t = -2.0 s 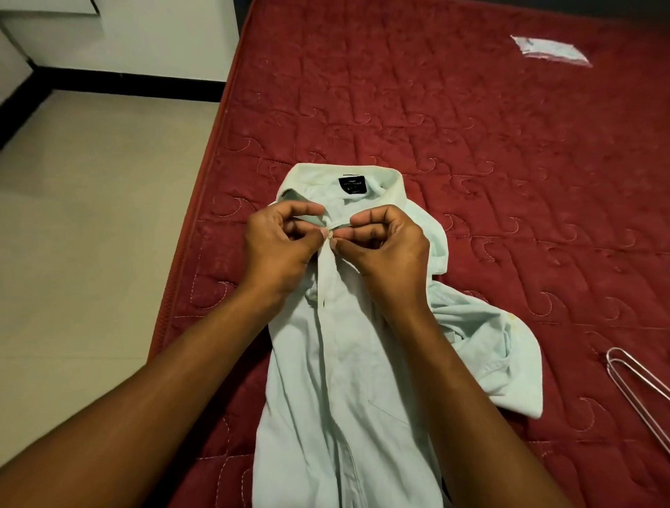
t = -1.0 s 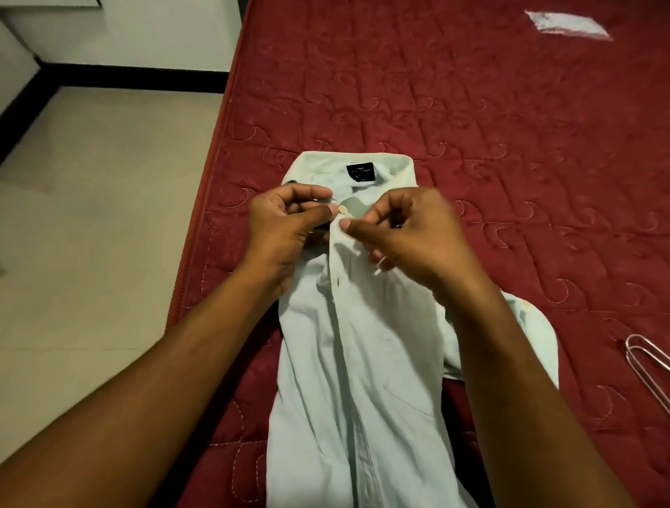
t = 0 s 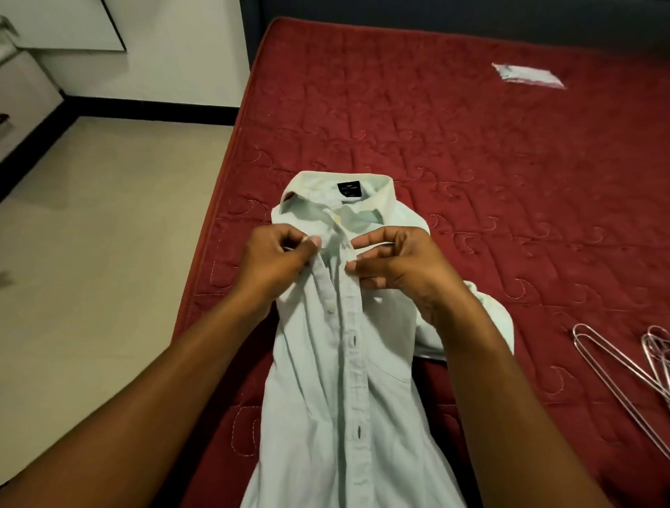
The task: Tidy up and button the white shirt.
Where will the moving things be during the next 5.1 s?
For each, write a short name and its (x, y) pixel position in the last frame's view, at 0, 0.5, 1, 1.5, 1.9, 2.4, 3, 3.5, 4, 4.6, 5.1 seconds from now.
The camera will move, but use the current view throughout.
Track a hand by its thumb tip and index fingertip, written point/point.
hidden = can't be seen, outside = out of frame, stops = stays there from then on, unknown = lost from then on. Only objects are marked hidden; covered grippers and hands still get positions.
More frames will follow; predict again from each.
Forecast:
white button-up shirt: (351, 340) (342, 346) (348, 361) (343, 354) (341, 348) (342, 345) (340, 346) (339, 350) (340, 349) (344, 376) (344, 384)
left hand: (317, 239)/(313, 251) (310, 259)/(295, 249) (318, 277)/(313, 245) (315, 268)/(312, 260) (320, 273)/(312, 262) (322, 271)/(313, 273) (321, 274)/(322, 273) (314, 263)/(318, 272) (324, 259)/(319, 259) (315, 306)/(317, 321) (304, 311)/(303, 311)
right hand: (351, 270)/(356, 250) (329, 280)/(339, 259) (358, 255)/(365, 233) (326, 272)/(338, 245) (319, 271)/(343, 247) (334, 263)/(347, 248) (327, 276)/(349, 252) (327, 262)/(348, 243) (320, 259)/(345, 259) (342, 321)/(348, 321) (341, 323)/(348, 312)

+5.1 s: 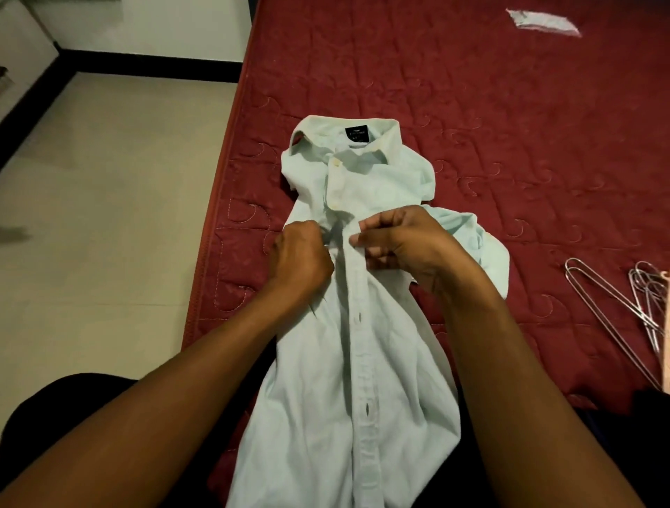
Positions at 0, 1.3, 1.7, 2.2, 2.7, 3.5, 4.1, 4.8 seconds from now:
white button-up shirt: (354, 304) (339, 309) (340, 302) (339, 302) (336, 305) (341, 306) (349, 315) (331, 308)
left hand: (316, 243)/(315, 244) (310, 246)/(306, 244) (311, 243)/(307, 244) (318, 250)/(310, 251) (313, 244)/(315, 249) (324, 229)/(317, 234) (318, 260)/(322, 269) (283, 188)/(285, 193)
right hand: (352, 245)/(358, 236) (324, 240)/(342, 217) (338, 239)/(343, 226) (328, 247)/(342, 230) (326, 239)/(335, 217) (332, 285)/(337, 280) (356, 251)/(355, 253) (347, 212)/(350, 204)

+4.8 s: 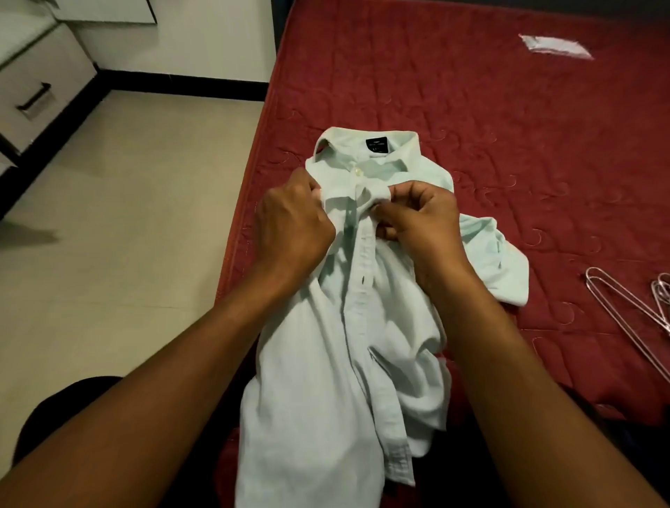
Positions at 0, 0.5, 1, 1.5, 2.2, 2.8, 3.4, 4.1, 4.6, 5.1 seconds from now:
left hand: (313, 187)/(315, 192) (354, 207)/(349, 215) (341, 237)/(332, 231) (351, 236)/(337, 217) (351, 238)/(345, 229) (348, 237)/(332, 221) (351, 239)/(338, 226) (337, 232)/(330, 214) (336, 217)/(326, 190) (345, 200)/(329, 219)
right hand: (373, 212)/(377, 204) (359, 217)/(374, 212) (368, 229)/(378, 225) (359, 230)/(369, 223) (360, 239)/(370, 220) (373, 229)/(371, 215) (359, 236)/(373, 216) (349, 237)/(367, 213) (346, 223)/(364, 221) (340, 230)/(357, 229)

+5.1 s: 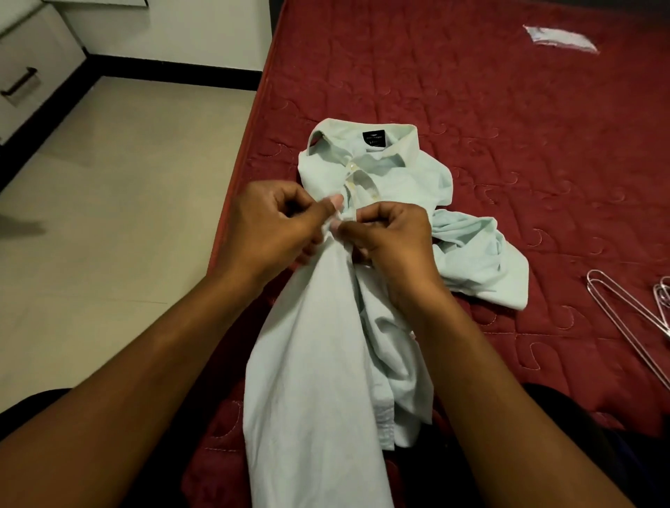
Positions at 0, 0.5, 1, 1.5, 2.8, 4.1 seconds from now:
left hand: (337, 198)/(321, 218) (320, 243)/(316, 232) (328, 239)/(322, 239) (335, 253)/(331, 241) (328, 234)/(319, 238) (324, 223)/(324, 233)
right hand: (332, 230)/(350, 229) (359, 215)/(356, 217) (375, 266)/(371, 251) (354, 245)/(362, 231) (346, 232)/(354, 216) (331, 233)/(346, 220)

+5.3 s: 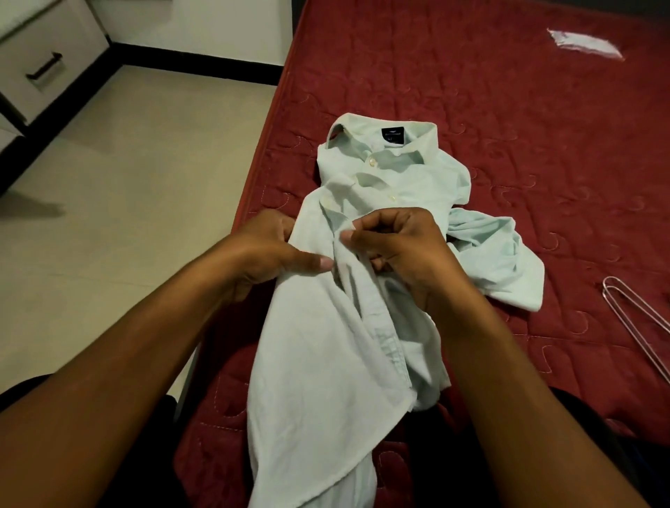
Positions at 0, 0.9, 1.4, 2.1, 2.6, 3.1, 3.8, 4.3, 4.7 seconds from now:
left hand: (336, 267)/(327, 253) (302, 214)/(289, 188) (332, 232)/(326, 229) (330, 247)/(322, 242) (334, 236)/(329, 231) (332, 234)/(329, 227) (342, 237)/(342, 236) (334, 229)/(339, 234) (318, 212)/(320, 214)
right hand: (348, 237)/(354, 239) (357, 215)/(349, 217) (364, 229)/(350, 216) (390, 214)/(413, 185) (351, 227)/(368, 200) (353, 230)/(363, 210) (357, 243)/(376, 216) (350, 230)/(372, 209) (321, 267)/(348, 240)

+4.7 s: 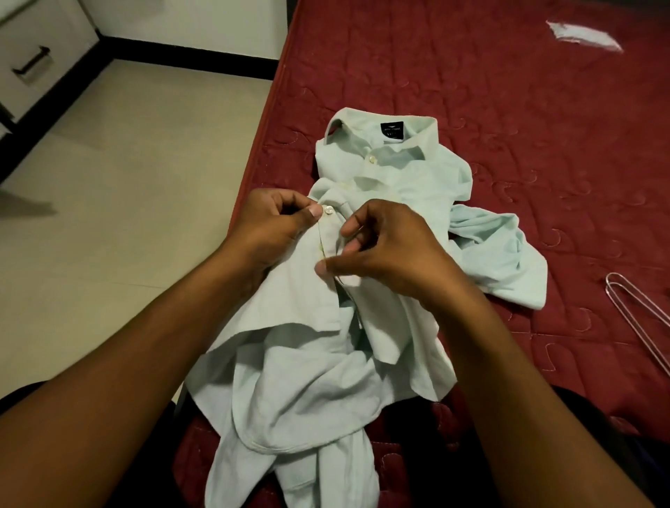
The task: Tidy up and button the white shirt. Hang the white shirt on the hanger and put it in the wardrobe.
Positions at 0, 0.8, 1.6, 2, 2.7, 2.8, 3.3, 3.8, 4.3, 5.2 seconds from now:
white button-up shirt: (351, 293) (352, 297) (389, 304) (415, 241) (415, 241) (415, 241) (415, 241) (415, 241) (401, 291) (273, 15)
silver wire hanger: (643, 314) (643, 314) (643, 314) (643, 314) (661, 362) (644, 351) (653, 317) (599, 265) (532, 184) outside
left hand: (318, 210)/(319, 212) (342, 208)/(333, 226) (398, 257)/(411, 232) (572, 234)/(541, 226) (619, 296)/(616, 284) (603, 287)/(602, 273) (603, 234)/(623, 241) (516, 196)/(528, 200) (409, 105)/(407, 125) outside
right hand: (322, 268)/(349, 239) (346, 257)/(341, 260) (441, 252)/(439, 261) (560, 253)/(552, 260) outside outside (667, 265)/(664, 275) outside (588, 154)/(578, 167) outside

